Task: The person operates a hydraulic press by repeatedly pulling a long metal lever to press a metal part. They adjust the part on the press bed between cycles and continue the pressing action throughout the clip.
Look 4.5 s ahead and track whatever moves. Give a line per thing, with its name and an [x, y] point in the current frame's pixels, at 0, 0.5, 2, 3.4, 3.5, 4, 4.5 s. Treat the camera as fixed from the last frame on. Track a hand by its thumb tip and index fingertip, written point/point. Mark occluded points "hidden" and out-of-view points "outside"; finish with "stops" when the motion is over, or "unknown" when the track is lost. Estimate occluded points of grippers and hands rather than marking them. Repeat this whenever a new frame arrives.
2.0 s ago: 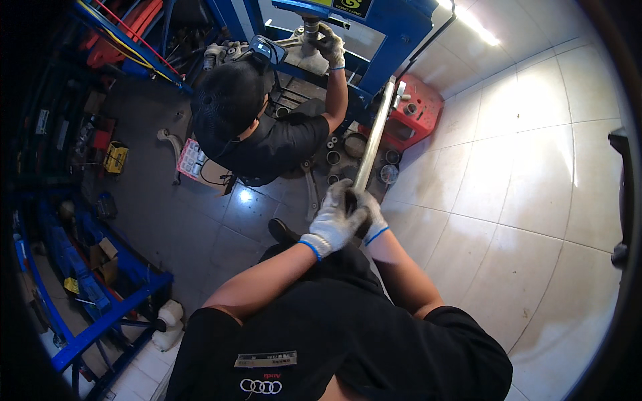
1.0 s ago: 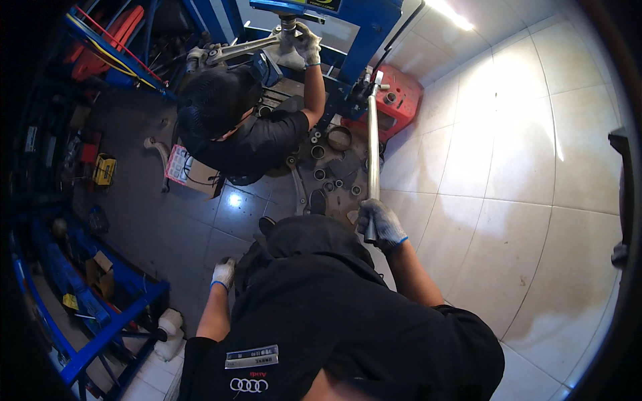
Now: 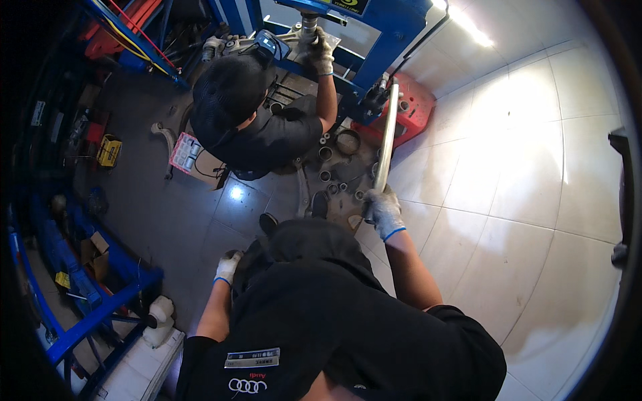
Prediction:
long metal press lever: [387, 146] [365, 151] [370, 150] [383, 145] [416, 137] [373, 148] [371, 153]
left hand: [238, 254]/[237, 254] [226, 262]/[227, 263] [229, 256]/[227, 254] [229, 255]/[228, 253] [232, 256]/[229, 254] [222, 252]/[222, 253] [234, 258]/[232, 254]
right hand: [367, 195]/[370, 189] [333, 193]/[337, 195] [340, 200]/[340, 202] [371, 185]/[357, 179] [421, 177]/[397, 164] [355, 186]/[344, 187] [341, 197]/[348, 197]

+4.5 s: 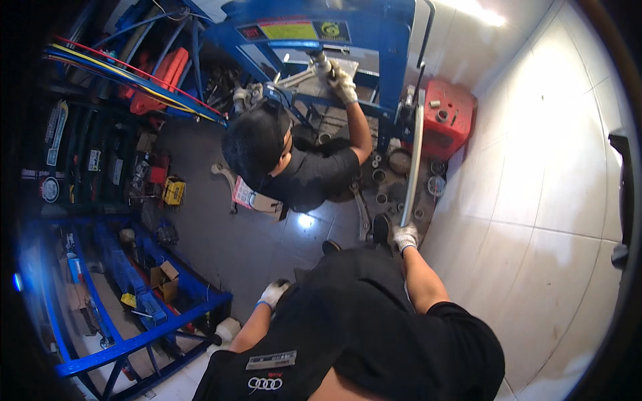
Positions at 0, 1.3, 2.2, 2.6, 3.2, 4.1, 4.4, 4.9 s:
long metal press lever: [413, 173] [406, 174] [408, 176] [415, 155] [413, 163] [413, 169] [409, 170] [428, 156]
left hand: [288, 286]/[288, 281] [284, 293]/[285, 288] [279, 283]/[277, 279] [410, 218]/[385, 176] [401, 245]/[399, 242] [402, 253]/[400, 247] [386, 252]/[383, 250] [431, 217]/[428, 224]
right hand: [387, 223]/[396, 222] [385, 219]/[390, 220] [387, 216]/[390, 223] [414, 182]/[399, 190] [388, 221]/[397, 225] [387, 232]/[391, 237] [376, 235]/[389, 235] [429, 196]/[407, 197]

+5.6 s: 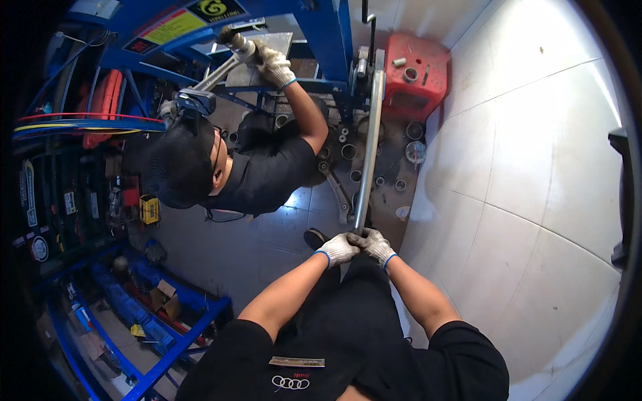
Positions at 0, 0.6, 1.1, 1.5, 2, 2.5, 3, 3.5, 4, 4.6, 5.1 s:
long metal press lever: [370, 157] [374, 161] [375, 148] [382, 147] [383, 139] [391, 144] [384, 140] [385, 152] [380, 141] [386, 152] [373, 150]
left hand: [360, 250]/[360, 248] [382, 268]/[386, 259] [369, 244]/[368, 246] [404, 245]/[403, 257] [370, 246]/[366, 244] [417, 241]/[419, 254] [373, 244]/[369, 242] [395, 223]/[407, 236] [377, 243]/[376, 238] [397, 244]/[395, 251] [370, 244]/[368, 240]
right hand: [348, 234]/[351, 234] [357, 253]/[349, 241] [351, 231]/[364, 238] [391, 187]/[379, 216] [354, 224]/[371, 230] [396, 212]/[385, 209] [357, 221]/[371, 219] [389, 190]/[376, 186] [355, 223]/[364, 217] [392, 204]/[373, 207] [355, 219]/[371, 215]

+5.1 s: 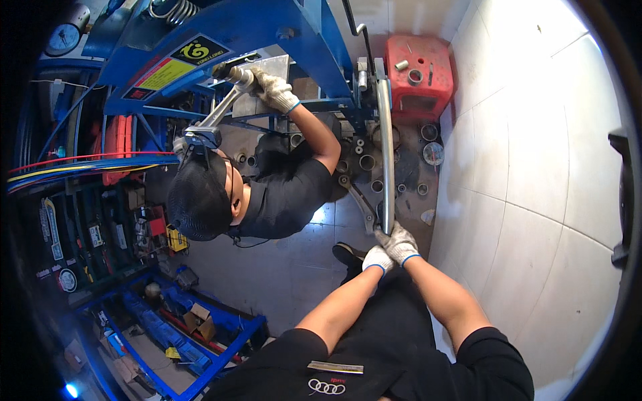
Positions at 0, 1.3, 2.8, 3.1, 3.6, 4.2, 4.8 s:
long metal press lever: [388, 160] [390, 171] [382, 192] [400, 160] [395, 171] [392, 177] [389, 161]
left hand: [396, 255]/[394, 251] [372, 262]/[366, 260] outside outside outside outside [288, 309]/[291, 306]
right hand: [378, 234]/[394, 227] [371, 236]/[386, 242] [375, 238]/[386, 234] [391, 240]/[407, 227] [392, 242]/[398, 237] [379, 239]/[393, 222] [373, 238]/[391, 229]

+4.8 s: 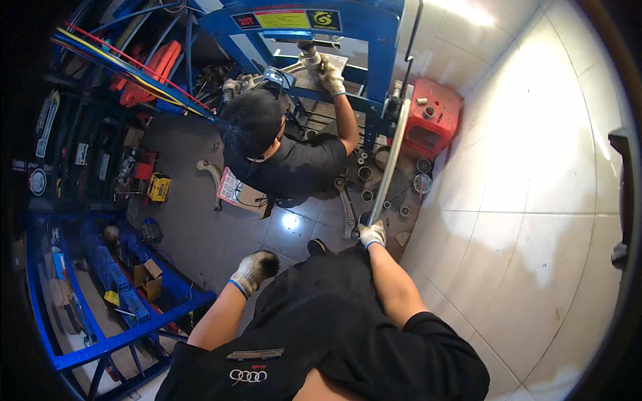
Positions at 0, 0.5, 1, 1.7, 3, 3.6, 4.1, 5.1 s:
long metal press lever: [391, 165] [399, 159] [397, 149] [400, 159] [402, 151] [397, 161] [397, 161] [398, 155]
left hand: [271, 261]/[274, 259] [260, 288]/[260, 291] [261, 267]/[264, 271] [271, 288]/[272, 289] [273, 275]/[275, 277] [274, 283]/[276, 284] [268, 287]/[269, 288] [277, 273]/[280, 274]
right hand: [361, 225]/[376, 224] [373, 216]/[379, 219] [384, 180]/[405, 160] [375, 228]/[400, 211] [385, 202]/[393, 194] [371, 226]/[390, 219] [370, 225]/[388, 217] [380, 212]/[381, 206]

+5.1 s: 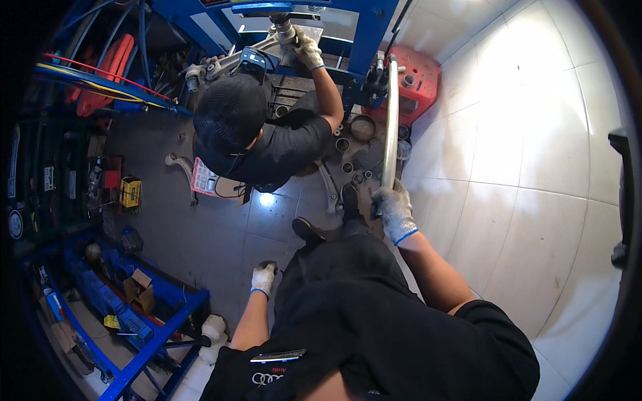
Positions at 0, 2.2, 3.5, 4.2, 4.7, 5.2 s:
left hand: [273, 264]/[276, 264] [261, 262]/[262, 263] [267, 263]/[267, 263] stops
right hand: [378, 193]/[378, 186] [395, 162]/[379, 160] [393, 163]/[379, 165] [392, 166]/[379, 169] [387, 169]/[379, 172] [374, 187]/[376, 190]

